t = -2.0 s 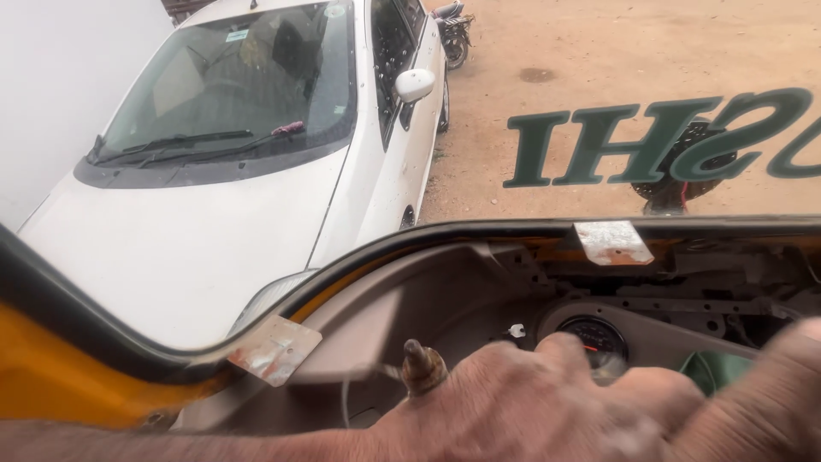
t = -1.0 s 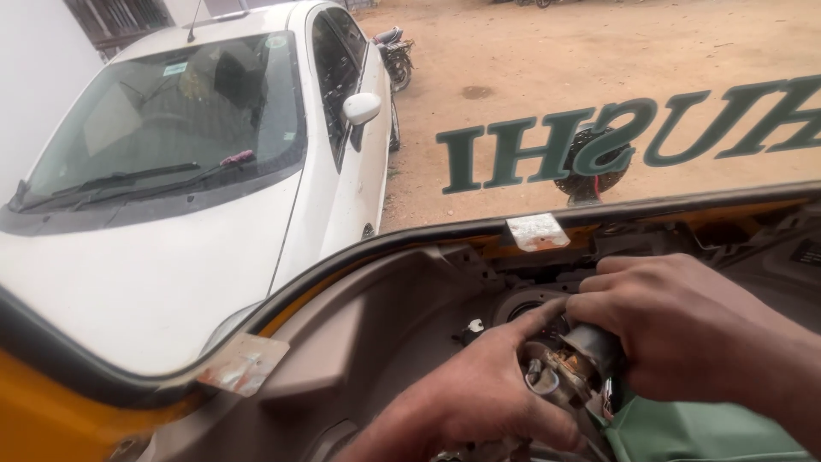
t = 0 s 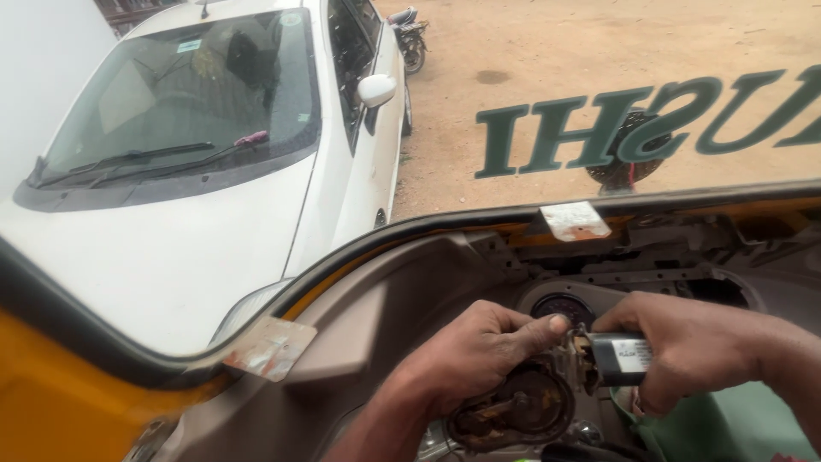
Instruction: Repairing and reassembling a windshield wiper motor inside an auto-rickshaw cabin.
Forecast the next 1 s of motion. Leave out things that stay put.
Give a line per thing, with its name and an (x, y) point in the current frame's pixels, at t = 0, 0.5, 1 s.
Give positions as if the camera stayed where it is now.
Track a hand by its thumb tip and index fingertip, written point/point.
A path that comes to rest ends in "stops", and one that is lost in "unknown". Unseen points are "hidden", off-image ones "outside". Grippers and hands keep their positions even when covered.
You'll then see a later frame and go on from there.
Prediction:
right hand: (654, 407)/(615, 372) (634, 401)/(609, 338) (631, 385)/(610, 318)

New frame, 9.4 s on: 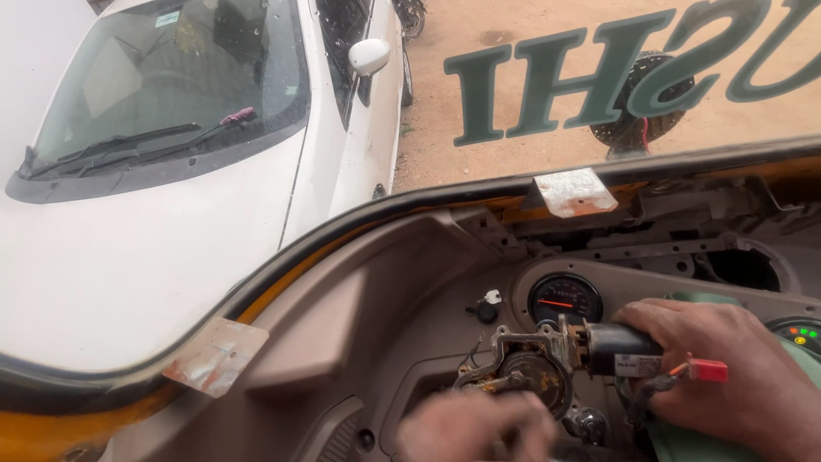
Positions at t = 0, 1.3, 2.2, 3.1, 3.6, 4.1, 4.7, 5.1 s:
windshield wiper motor with gearbox: (564, 359) (590, 394) (585, 408) (596, 402) (598, 399) (595, 395) (598, 396) (597, 384)
left hand: (533, 398)/(524, 389) (581, 426)/(576, 358) (626, 437)/(516, 287) (594, 371)/(540, 298) (619, 387)/(553, 305) (616, 392)/(556, 309) (629, 407)/(563, 314) (628, 418)/(577, 337)
right hand: (656, 389)/(630, 336) (648, 380)/(633, 337) (659, 401)/(632, 347) (654, 389)/(647, 330) (658, 380)/(645, 325) (656, 382)/(646, 324) (660, 382)/(650, 324) (658, 369)/(660, 317)

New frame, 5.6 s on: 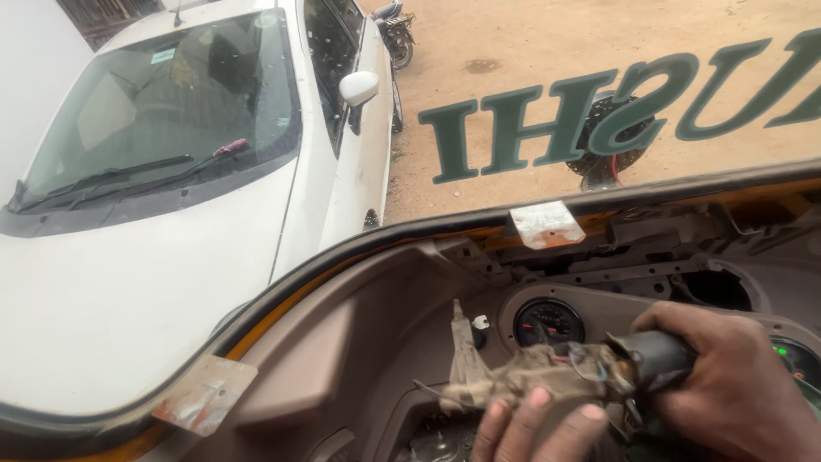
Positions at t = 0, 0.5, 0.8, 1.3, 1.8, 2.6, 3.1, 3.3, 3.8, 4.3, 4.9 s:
windshield wiper motor with gearbox: (575, 372) (570, 352) (572, 352) (573, 345) (576, 333) (569, 347) (560, 356) (561, 355) (565, 356) (553, 360) (564, 357)
left hand: (597, 435)/(577, 408) (509, 406)/(480, 366) (507, 387)/(486, 345) (538, 389)/(502, 323) (476, 308)/(508, 308) (511, 315)/(522, 342) (493, 322)/(503, 333) (495, 329)/(479, 290) (511, 318)/(537, 332) (497, 305)/(517, 358) (520, 304)/(523, 346)
right hand: (630, 380)/(637, 350) (616, 387)/(628, 355) (618, 391)/(630, 356) (615, 386)/(633, 354) (612, 386)/(630, 353) (617, 382)/(620, 344) (617, 384)/(615, 357) (625, 389)/(620, 355) (612, 394)/(617, 356) (614, 390)/(604, 333) (621, 393)/(606, 339)

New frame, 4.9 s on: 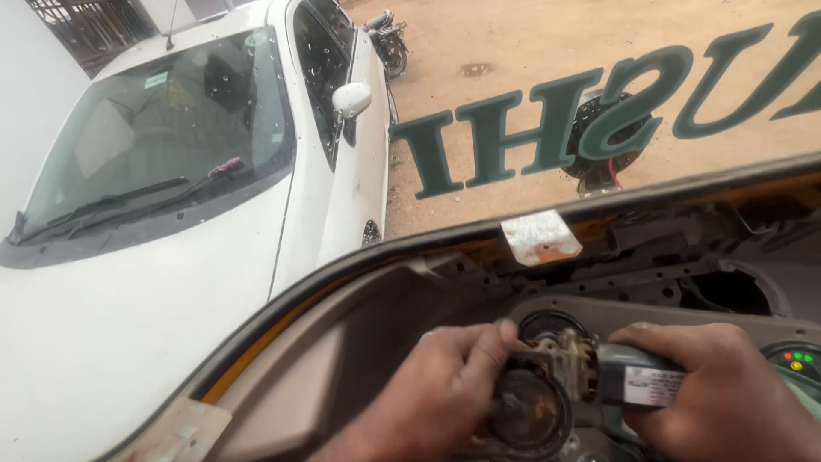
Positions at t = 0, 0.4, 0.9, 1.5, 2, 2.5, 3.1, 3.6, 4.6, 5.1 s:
windshield wiper motor with gearbox: (567, 379) (568, 377) (556, 382) (544, 381) (549, 379) (553, 383) (561, 382) (558, 386) (562, 425) (554, 409)
left hand: (513, 329)/(520, 372) (517, 361)/(524, 364) (501, 346)/(502, 374) (496, 337)/(496, 390) (495, 347)/(495, 381) (494, 350)/(495, 386) (503, 340)/(492, 399) (508, 351)/(501, 386) unknown
right hand: (632, 411)/(612, 352) (624, 409)/(609, 377) (618, 399)/(605, 365) (605, 397)/(593, 354) (615, 389)/(599, 356) (619, 404)/(602, 362) (625, 418)/(617, 388) (607, 410)/(609, 382) (610, 421)/(595, 380) (576, 395)/(591, 354)

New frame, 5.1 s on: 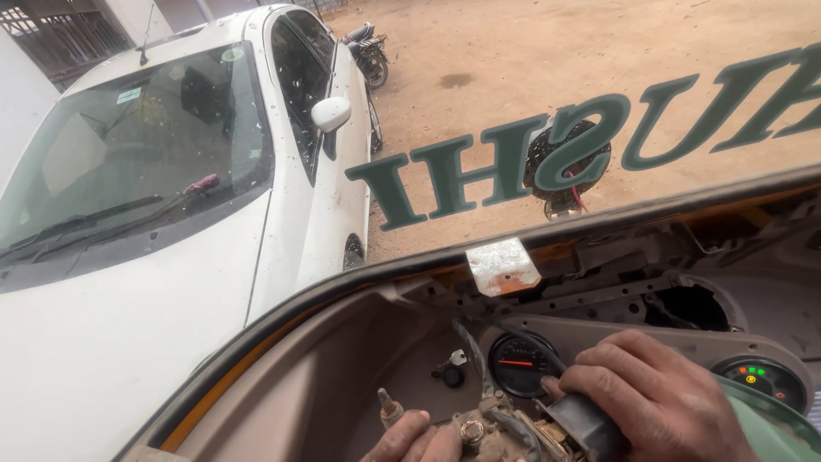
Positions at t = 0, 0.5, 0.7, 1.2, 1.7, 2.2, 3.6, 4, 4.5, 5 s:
windshield wiper motor with gearbox: (532, 436) outside (534, 445) (512, 438) outside (501, 450) (531, 455) (536, 454) outside outside
right hand: (554, 422)/(568, 379) outside/(559, 413) (583, 438)/(575, 399) (587, 435)/(564, 399) outside/(589, 429) outside/(595, 396) outside/(576, 413) outside/(581, 390) outside/(593, 432) outside/(619, 424)

